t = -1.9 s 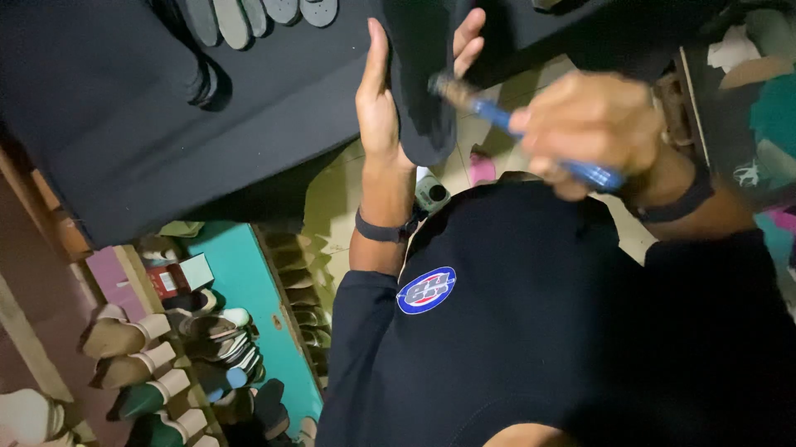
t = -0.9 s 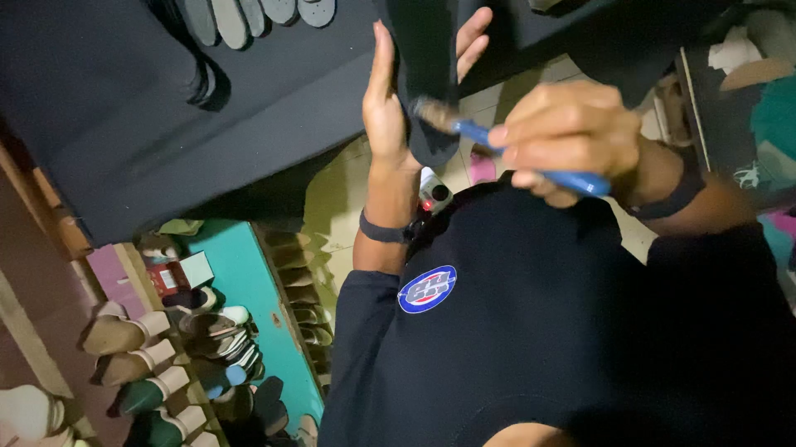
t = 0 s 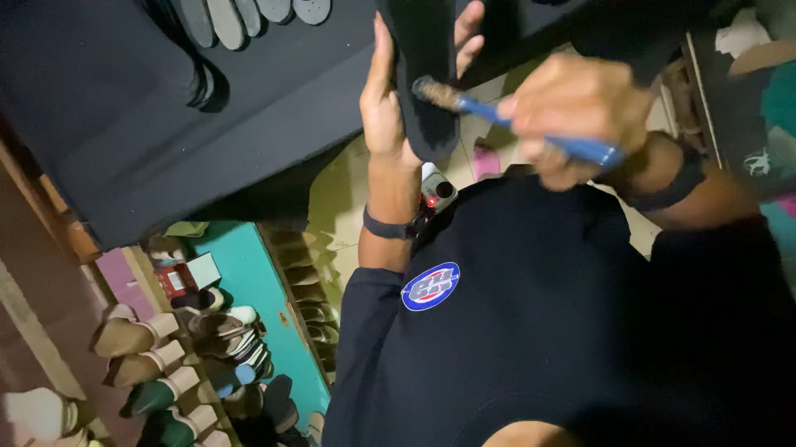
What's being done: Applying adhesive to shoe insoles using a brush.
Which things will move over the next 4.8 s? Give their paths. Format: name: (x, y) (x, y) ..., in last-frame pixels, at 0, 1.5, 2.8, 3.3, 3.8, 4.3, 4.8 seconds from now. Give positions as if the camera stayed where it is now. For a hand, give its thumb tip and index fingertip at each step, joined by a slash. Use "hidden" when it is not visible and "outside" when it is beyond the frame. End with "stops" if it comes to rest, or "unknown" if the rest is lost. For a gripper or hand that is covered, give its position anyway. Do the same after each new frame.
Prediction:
blue-handled glue brush: (512, 120) (453, 121) (297, 166) (261, 196) (210, 210) (199, 214) (211, 209)
black shoe insole: (422, 60) (371, 67) (239, 115) (215, 134) (192, 143) (191, 142) (197, 135)
left hand: (372, 24)/(439, 6) (318, 38)/outside (211, 117)/(246, 100) (191, 138)/(209, 111) (176, 145)/(188, 137) (168, 139)/(179, 123) (169, 128)/(182, 114)
right hand: (521, 145)/(530, 114) (465, 148)/(472, 121) (303, 183)/(311, 169) (264, 205)/(272, 188) (216, 227)/(222, 211) (205, 230)/(208, 215) (213, 225)/(216, 210)

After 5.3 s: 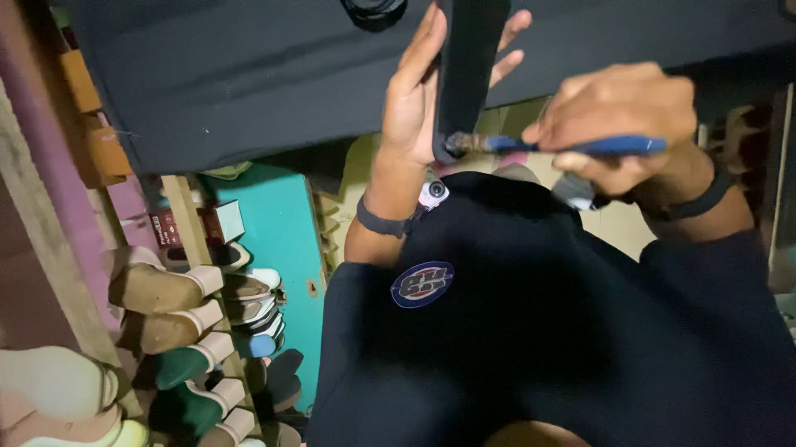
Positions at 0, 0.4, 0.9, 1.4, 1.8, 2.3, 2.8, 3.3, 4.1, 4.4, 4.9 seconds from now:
blue-handled glue brush: (547, 145) (543, 162) (573, 189) (595, 197) (621, 198) (695, 158) outside outside (721, 112) (770, 56) (713, 59)
black shoe insole: (470, 52) (477, 54) (495, 60) (515, 68) (532, 66) (586, 67) (611, 69) (607, 60) (549, 61) (546, 76) (520, 82)
left hand: (428, 25)/(465, 2) (438, 10)/outside (460, 10)/(512, 2) (475, 20)/(523, 1) (488, 17)/(563, 15) (512, 70)/(560, 12) (568, 90)/(606, 32) (561, 79)/(591, 15) (509, 76)/(532, 15) (501, 100)/(530, 42) (477, 106)/(502, 48)
right hand: (550, 162)/(550, 141) (552, 194)/(561, 171) (569, 215)/(584, 197) (594, 225)/(601, 204) (634, 215)/(645, 191) (697, 164)/(705, 145) (764, 136)/(785, 122) (795, 84)/outside (726, 114)/(734, 97) (762, 92)/(787, 60) (679, 112)/(704, 79)

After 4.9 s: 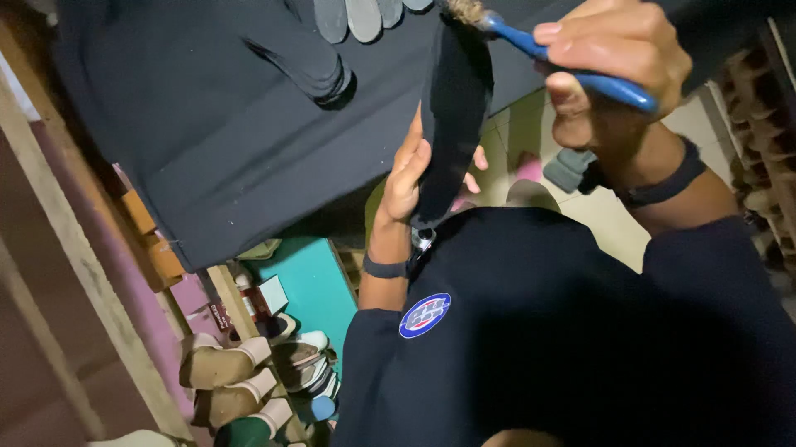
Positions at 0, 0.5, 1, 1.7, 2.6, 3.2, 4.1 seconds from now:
blue-handled glue brush: (547, 53) (497, 95) (465, 112) (476, 145) (611, 35) outside outside
black shoe insole: (454, 109) (423, 115) (417, 123) (411, 110) (495, 58) outside outside
left hand: (421, 140)/(433, 87) (390, 142)/(413, 95) (388, 141)/(406, 96) (382, 124)/(399, 80) (459, 78)/(488, 39) outside outside
right hand: (542, 100)/(552, 69) (496, 138)/(506, 104) (460, 160)/(469, 135) (477, 162)/(478, 145) (627, 54)/(634, 27) outside outside

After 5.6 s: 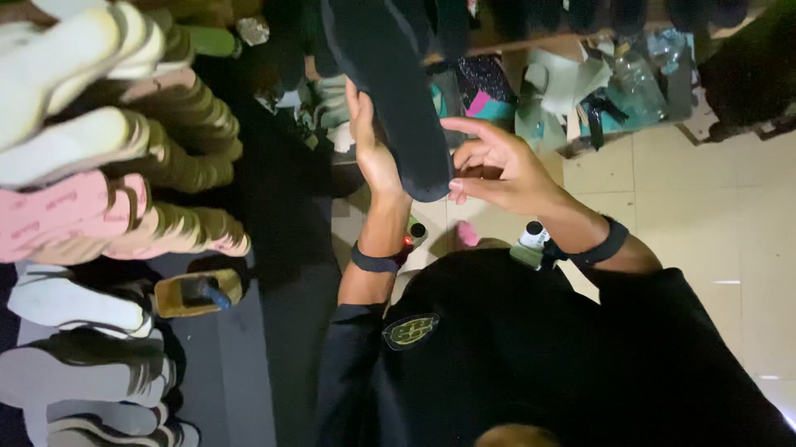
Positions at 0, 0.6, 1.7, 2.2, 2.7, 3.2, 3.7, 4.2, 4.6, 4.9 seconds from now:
black shoe insole: (396, 87) outside outside outside outside hidden hidden hidden hidden hidden
left hand: (364, 98)/(359, 60) outside outside outside (354, 94)/(348, 69) (321, 379)/(306, 367) outside outside outside outside
right hand: (456, 188)/(444, 124) (445, 47)/outside outside outside (436, 66)/(430, 61) (387, 198)/(382, 198) (282, 402)/(277, 405) outside outside outside

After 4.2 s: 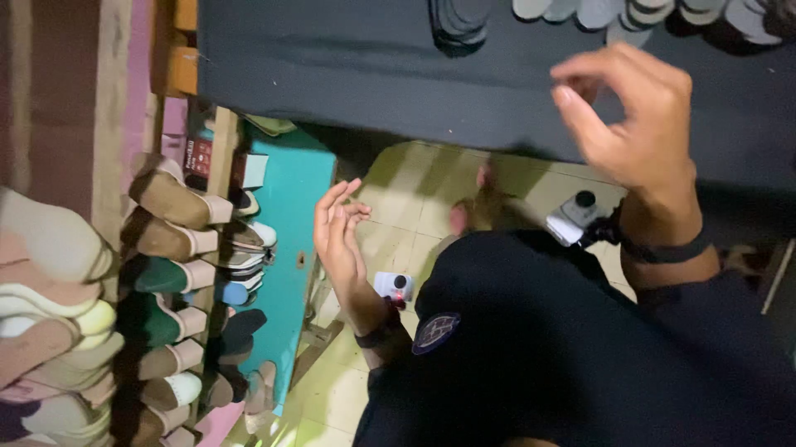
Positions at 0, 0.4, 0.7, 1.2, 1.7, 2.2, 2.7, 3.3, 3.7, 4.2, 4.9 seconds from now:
black shoe insole: (463, 15) (463, 15) outside outside outside (573, 22) (616, 82) (666, 138) (637, 151) (666, 154) (717, 161)
left hand: (340, 205)/(343, 184) (296, 161)/(297, 142) (285, 120)/(286, 102) (279, 99)/(287, 80) (313, 101)/(325, 81) (431, 107)/(447, 120) (703, 115)/(701, 52) (713, 133)/(713, 128) (638, 147)/(688, 140) (666, 143)/(721, 159) (732, 142)/(790, 155)
right hand: (560, 90)/(561, 76) outside outside outside outside (563, 101)/(592, 73) (663, 178)/(700, 145) outside outside outside outside

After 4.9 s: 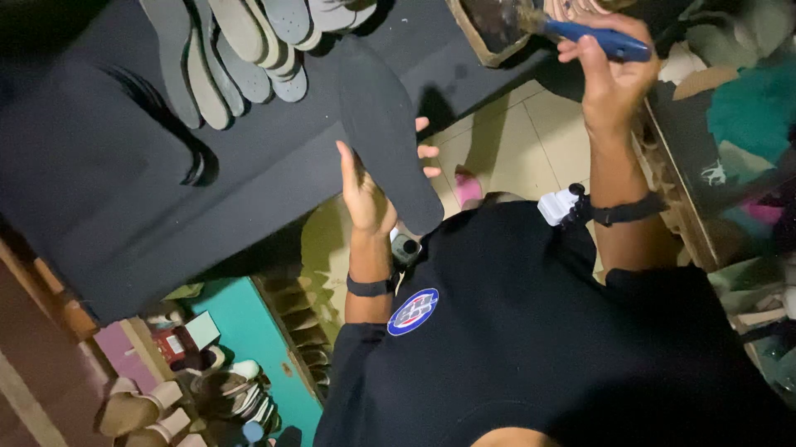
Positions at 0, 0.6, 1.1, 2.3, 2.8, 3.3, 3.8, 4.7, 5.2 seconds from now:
blue-handled glue brush: (580, 34) (566, 48) (561, 49) (474, 178) (446, 149) (490, 90) (469, 168) (466, 186) (457, 167)
black shoe insole: (388, 133) (397, 136) (397, 131) (405, 137) (401, 135) (414, 136) (391, 131) (385, 139) (392, 141)
left hand: (336, 143)/(398, 109) (352, 142)/(405, 110) (354, 138)/(406, 104) (348, 139)/(423, 103) (348, 130)/(420, 100) (360, 131)/(440, 105) (332, 127)/(410, 91) (322, 132)/(393, 92) (329, 139)/(402, 100)
right hand: (586, 39)/(598, 20) (567, 52)/(571, 37) (561, 55)/(565, 40) (474, 196)/(467, 184) (441, 180)/(442, 162) (485, 121)/(483, 102) (466, 182)/(460, 170) (459, 199)/(460, 191) (452, 193)/(456, 182)

